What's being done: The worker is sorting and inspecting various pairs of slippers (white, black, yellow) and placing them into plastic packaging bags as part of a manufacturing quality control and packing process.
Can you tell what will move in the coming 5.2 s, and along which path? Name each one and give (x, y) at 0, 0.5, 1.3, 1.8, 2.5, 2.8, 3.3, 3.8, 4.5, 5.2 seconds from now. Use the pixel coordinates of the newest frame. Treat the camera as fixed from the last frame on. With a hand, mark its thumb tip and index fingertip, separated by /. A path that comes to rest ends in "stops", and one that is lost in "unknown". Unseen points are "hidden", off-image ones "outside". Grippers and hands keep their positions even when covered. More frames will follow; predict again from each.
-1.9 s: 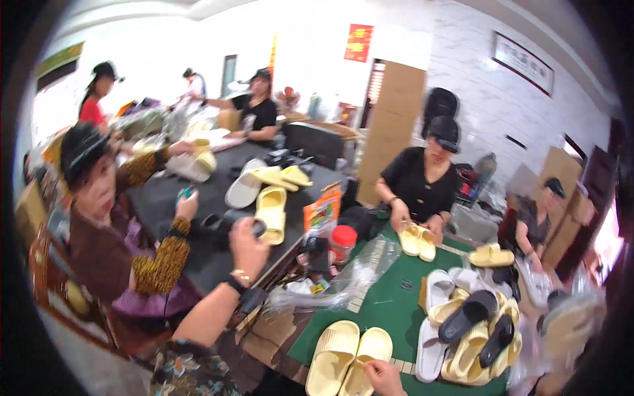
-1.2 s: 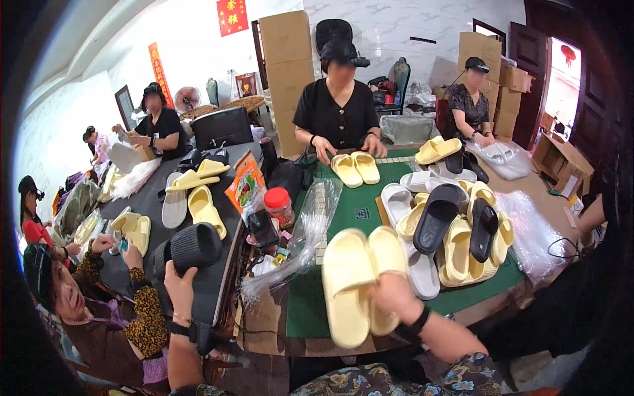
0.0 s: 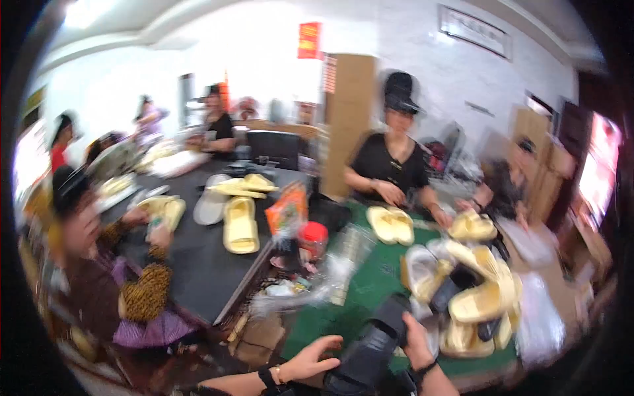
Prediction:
black slipper: (357, 368) (340, 351) (324, 346) stops
black slipper: (384, 329) (394, 329) (367, 358) (371, 355) (361, 358) (361, 360) (364, 359) (355, 352) stops
thin clear plastic tie: hidden hidden hidden hidden hidden hidden (290, 307) (334, 354) (356, 347) (367, 376)
left hand: (340, 366)/(346, 345) (317, 354)/(319, 337) (333, 286)/(328, 257) (273, 225)/(285, 207) (308, 323)/(307, 316) (307, 317)/(302, 317) (278, 310)/(273, 314) (314, 367)/(310, 371) (326, 386)/(335, 380) (312, 383)/(315, 379)
right hand: (408, 317)/(398, 316) (422, 321)/(411, 317) (383, 351)/(393, 330) (387, 357)/(397, 331) (377, 362)/(390, 336) (372, 363)/(386, 337) (381, 361)/(389, 341) (353, 359)/(355, 336) (363, 395)/(364, 393) outside

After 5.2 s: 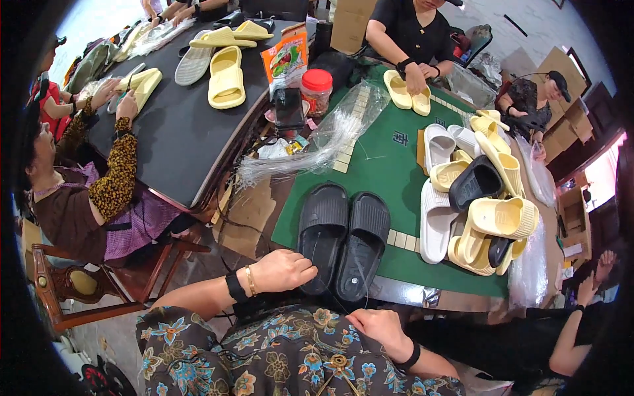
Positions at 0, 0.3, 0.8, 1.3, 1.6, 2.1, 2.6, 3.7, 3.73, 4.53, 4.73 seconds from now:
thin clear plastic tie: (365, 269) (366, 265) (323, 195) (349, 200) (346, 205) (356, 197) (359, 205) stops
left hand: (303, 277)/(306, 273) (304, 270)/(309, 265) (303, 208)/(302, 204) (310, 186)/(305, 188) (310, 195)/(305, 193) (350, 195)/(349, 193) (353, 199)/(351, 198) (357, 204)/(354, 203) stops
right hand: (345, 319)/(355, 320) (349, 309)/(358, 314) (356, 250)/(358, 242) (385, 205)/(390, 211) (381, 210)/(384, 212) (362, 209)/(362, 207) stops

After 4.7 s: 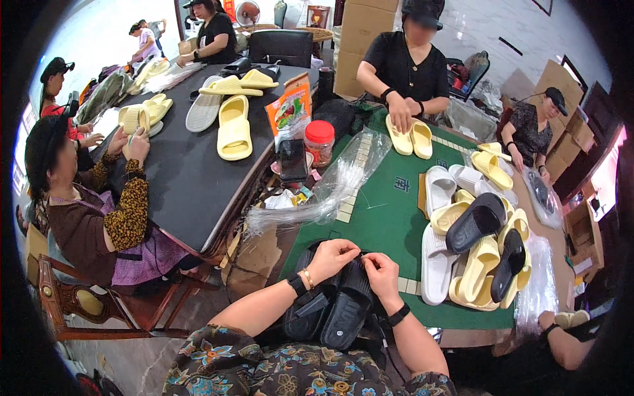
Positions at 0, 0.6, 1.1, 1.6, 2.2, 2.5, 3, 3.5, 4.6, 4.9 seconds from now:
black slipper: (308, 306) (308, 306) (308, 306) (308, 306) (321, 290) (323, 288) (488, 207) (473, 218) stops
black slipper: (348, 306) (348, 306) (348, 306) (348, 306) (359, 298) (360, 298) (511, 229) stops
yellow slipper: (234, 140) (234, 140) (234, 140) (234, 140) (235, 137) (227, 143) (220, 184) (315, 294) (331, 286) (331, 295)
yellow slipper: (234, 111) (234, 111) (234, 111) (234, 111) (239, 112) (234, 118) (256, 121) (377, 298) (375, 276) (370, 284)
left hand: (356, 252)/(355, 250) (355, 254)/(354, 251) (359, 258)/(356, 255) (330, 226)/(328, 211) (230, 147)/(231, 156) (214, 157)/(221, 160) (193, 215)/(201, 207) (278, 290)/(283, 286) (349, 281)/(363, 271) (347, 291)/(348, 287)
right hand: (365, 259)/(365, 257) (363, 259)/(363, 257) (364, 260)/(365, 258) (374, 268)/(374, 265) (324, 285)/(343, 294) (335, 281)/(345, 287) (496, 214)/(500, 229) (407, 273)/(401, 269) (401, 301)/(405, 296) (401, 299)/(403, 295)

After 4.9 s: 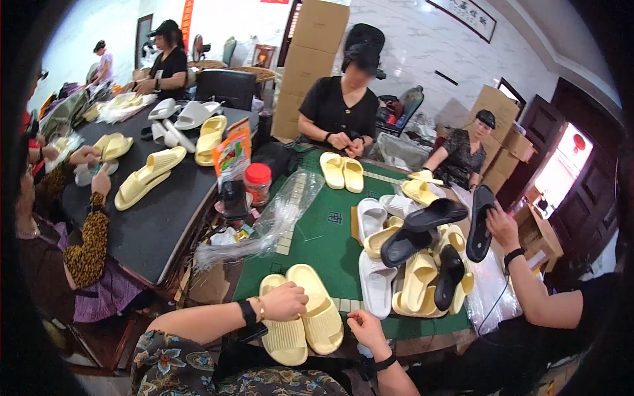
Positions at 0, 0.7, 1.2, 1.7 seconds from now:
yellow slipper: (282, 322) (279, 308) stops
left hand: (297, 316)/(297, 313) (298, 312)/(292, 310) (251, 260)/(248, 255) (232, 249)/(231, 249)
right hand: (350, 320)/(351, 316) (334, 303)/(336, 292) (343, 314)/(344, 307) (344, 314)/(344, 308)

